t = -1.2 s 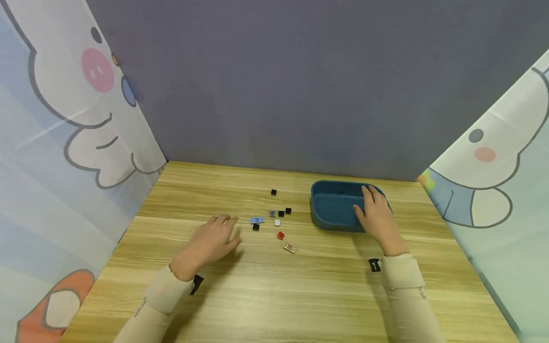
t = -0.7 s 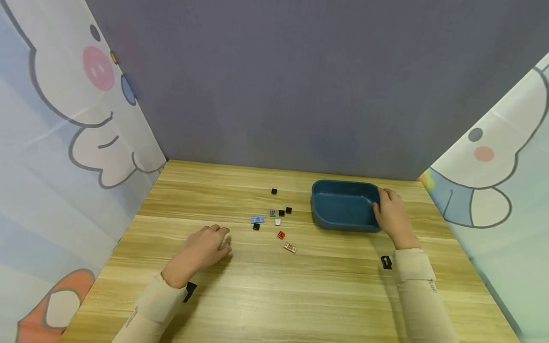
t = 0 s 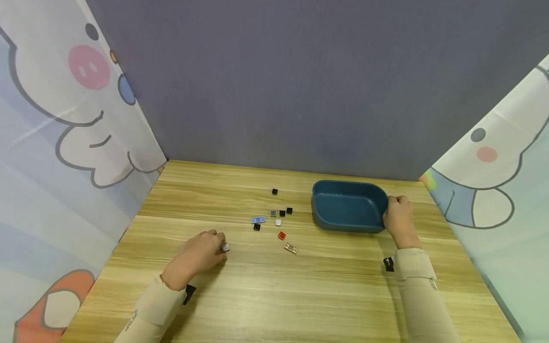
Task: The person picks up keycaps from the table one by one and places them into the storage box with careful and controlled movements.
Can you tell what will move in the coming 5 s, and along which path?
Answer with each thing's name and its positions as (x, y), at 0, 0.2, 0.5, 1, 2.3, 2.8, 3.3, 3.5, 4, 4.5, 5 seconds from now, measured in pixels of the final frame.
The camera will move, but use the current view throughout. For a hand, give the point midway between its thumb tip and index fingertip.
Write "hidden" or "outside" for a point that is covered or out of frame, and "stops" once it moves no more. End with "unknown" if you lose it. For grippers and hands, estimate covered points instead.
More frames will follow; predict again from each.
small white keycap: (226, 248) (226, 248) (226, 248) (226, 247) (238, 229) (265, 212) (299, 199) (315, 197) (330, 201) (329, 204) hidden
left hand: (220, 259) (219, 259) (220, 257) (220, 255) (232, 236) (261, 217) (298, 202) (315, 200) (328, 206) stops

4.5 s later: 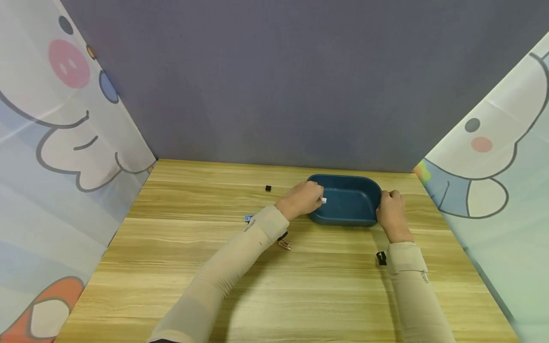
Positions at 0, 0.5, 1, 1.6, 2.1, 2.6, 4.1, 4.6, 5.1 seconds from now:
small black keycap: (269, 188) (269, 188) (269, 188) (269, 188) (269, 188) (268, 188) (281, 180) (300, 180) (322, 190)
left hand: (322, 204) (322, 202) (308, 196) (273, 188) (261, 187) (264, 189) (278, 182) (297, 185) (322, 193)

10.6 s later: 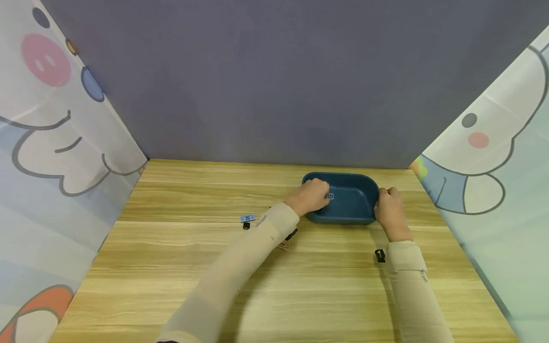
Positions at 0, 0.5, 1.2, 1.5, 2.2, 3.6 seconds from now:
small gray-blue patterned keycap: (331, 196) (331, 204) (330, 214) stops
left hand: (328, 203) (334, 210) (310, 200) (287, 201) (240, 216) (237, 224)

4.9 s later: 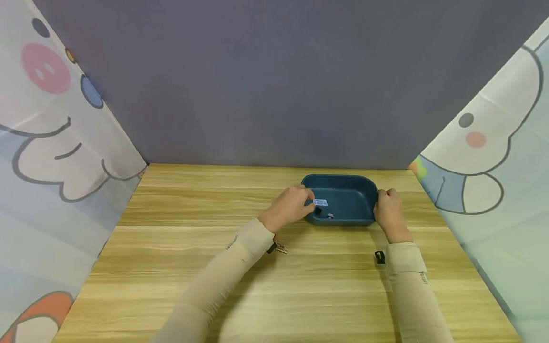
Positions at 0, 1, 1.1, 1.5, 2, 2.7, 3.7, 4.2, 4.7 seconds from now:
long light blue keycap: (320, 202) (309, 206) stops
small black keycap: hidden hidden hidden (271, 213) (271, 213) (272, 211) (297, 192) (324, 194) (323, 201)
left hand: (315, 204) (293, 204) (288, 204) (274, 206) (267, 212) (268, 217) (295, 195) (325, 197) (329, 200)

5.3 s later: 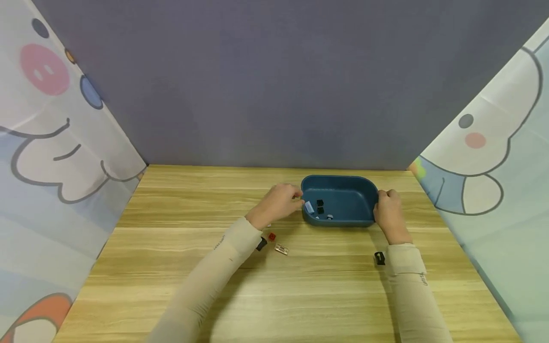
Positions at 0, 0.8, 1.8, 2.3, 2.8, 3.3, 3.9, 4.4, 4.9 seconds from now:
small black keycap: (278, 210) (278, 210) (279, 210) (289, 192) (330, 192) (349, 199) (348, 209) (347, 218) (347, 218)
left hand: (305, 202) (276, 209) (275, 214) (287, 196) (331, 194) (350, 203) (348, 211) (334, 215) (296, 221)

